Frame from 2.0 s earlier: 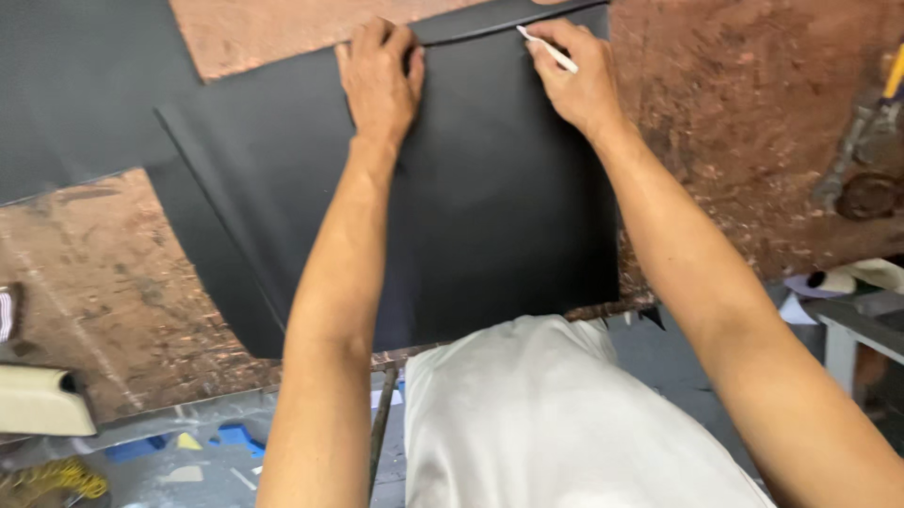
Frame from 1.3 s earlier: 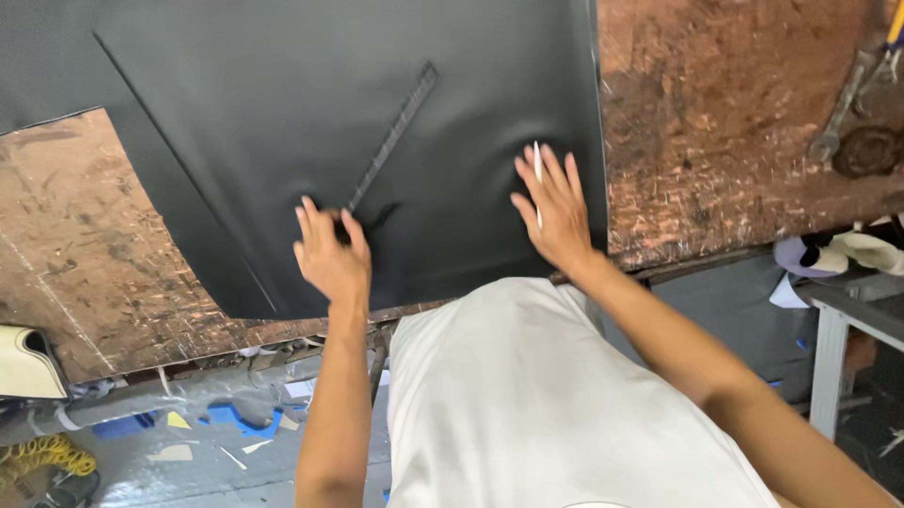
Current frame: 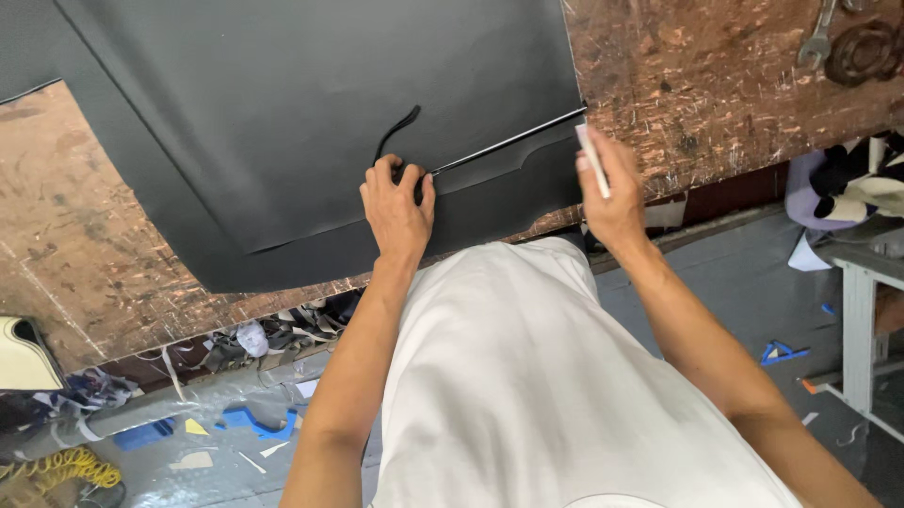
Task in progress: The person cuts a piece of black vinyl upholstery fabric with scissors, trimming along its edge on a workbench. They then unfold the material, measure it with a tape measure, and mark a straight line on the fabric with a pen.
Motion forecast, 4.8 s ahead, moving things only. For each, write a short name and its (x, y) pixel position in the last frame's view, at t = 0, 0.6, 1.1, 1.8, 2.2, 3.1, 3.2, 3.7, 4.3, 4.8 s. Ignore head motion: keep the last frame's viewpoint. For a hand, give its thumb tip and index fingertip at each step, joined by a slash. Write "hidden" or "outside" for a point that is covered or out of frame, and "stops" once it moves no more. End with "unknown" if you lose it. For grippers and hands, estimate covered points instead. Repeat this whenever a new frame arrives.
black tape measure: (410, 181) (411, 176) (412, 176) (383, 188) (369, 206) outside outside outside stops
white marking pen: (593, 161) (546, 156) (550, 158) (627, 97) (468, 112) (640, 142) (628, 134) (580, 72) outside outside
black vinyl piece with cream backing: (339, 85) (339, 85) (339, 85) (339, 85) (303, 61) (229, 100) stops
left hand: (429, 176)/(420, 174) (431, 176)/(423, 171) (432, 176)/(425, 172) (399, 167)/(393, 169) (389, 179)/(387, 180) outside outside outside stops
right hand: (582, 160)/(586, 131) (527, 155)/(523, 142) (532, 157)/(526, 147) (581, 110)/(597, 79) (439, 130)/(438, 111) (632, 132)/(623, 116) (621, 123)/(612, 106) (571, 66)/(568, 43) outside outside

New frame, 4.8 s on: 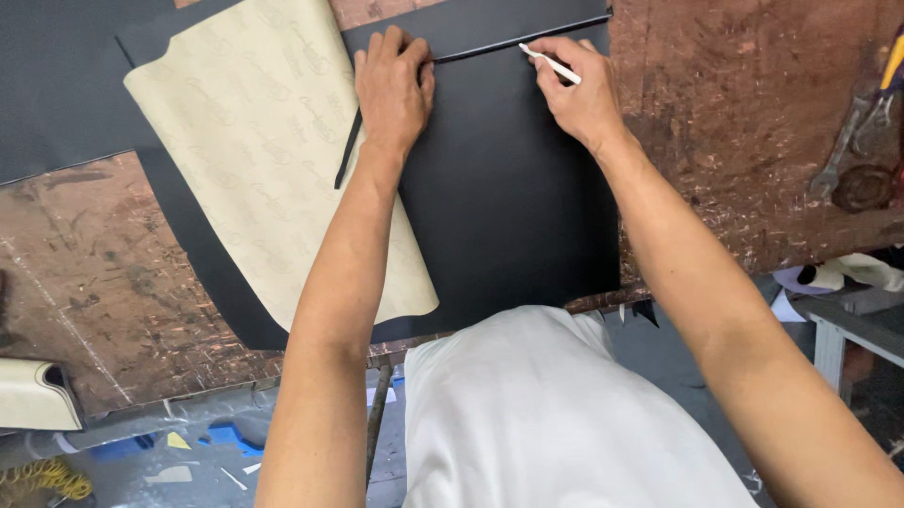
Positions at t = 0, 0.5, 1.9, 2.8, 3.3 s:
black tape measure: (414, 68) (413, 61) (443, 257) (446, 245) (440, 253)
white marking pen: (551, 63) (552, 63) (648, 289) (570, 283) (567, 279)
left hand: (425, 66)/(425, 59) (426, 63)/(426, 56) (471, 278)/(467, 277) stops
right hand: (540, 65)/(534, 49) (537, 59)/(531, 46) (635, 286)/(636, 264) (560, 282)/(554, 266) (558, 282)/(550, 265)

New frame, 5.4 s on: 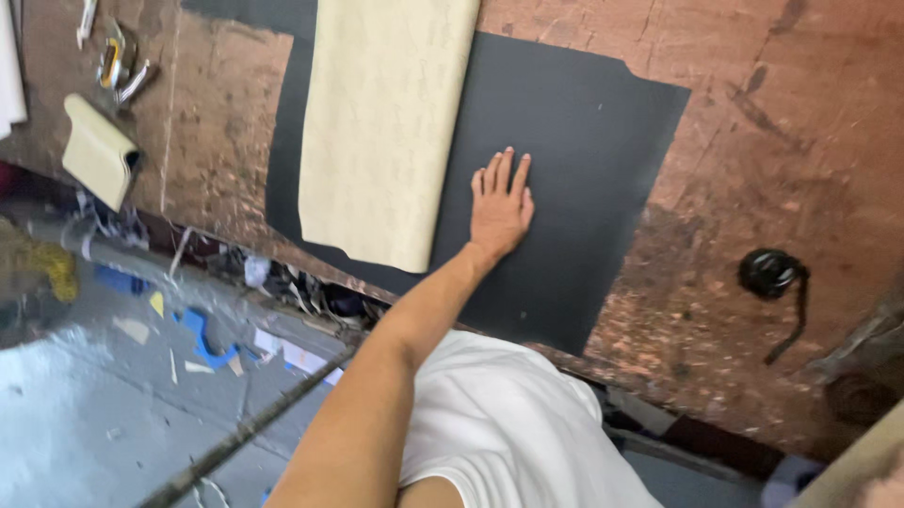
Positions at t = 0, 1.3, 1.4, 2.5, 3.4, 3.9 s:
long tan straightedge ruler: (864, 463) (530, 242) (529, 241) (536, 246) stops
left hand: (526, 193)/(523, 156) (549, 203)/(564, 123) (546, 204)/(564, 125) (553, 207)/(571, 130) stops
right hand: outside (475, 335)/(518, 328) stops

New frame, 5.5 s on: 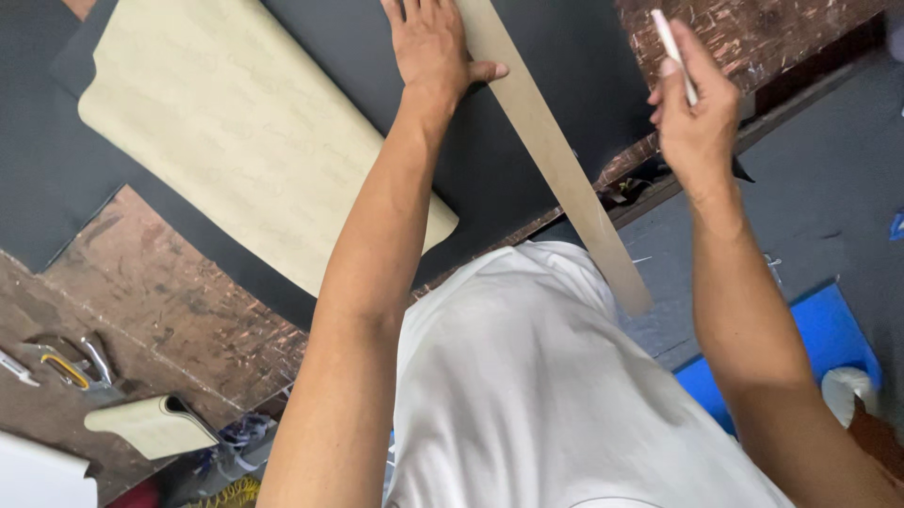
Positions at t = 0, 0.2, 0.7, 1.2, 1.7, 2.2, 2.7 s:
white marking pen: (674, 56) (681, 80) (601, 176) (597, 177) stops
right hand: (663, 73)/(670, 29) (676, 93)/(684, 51) (568, 213)/(586, 169) stops

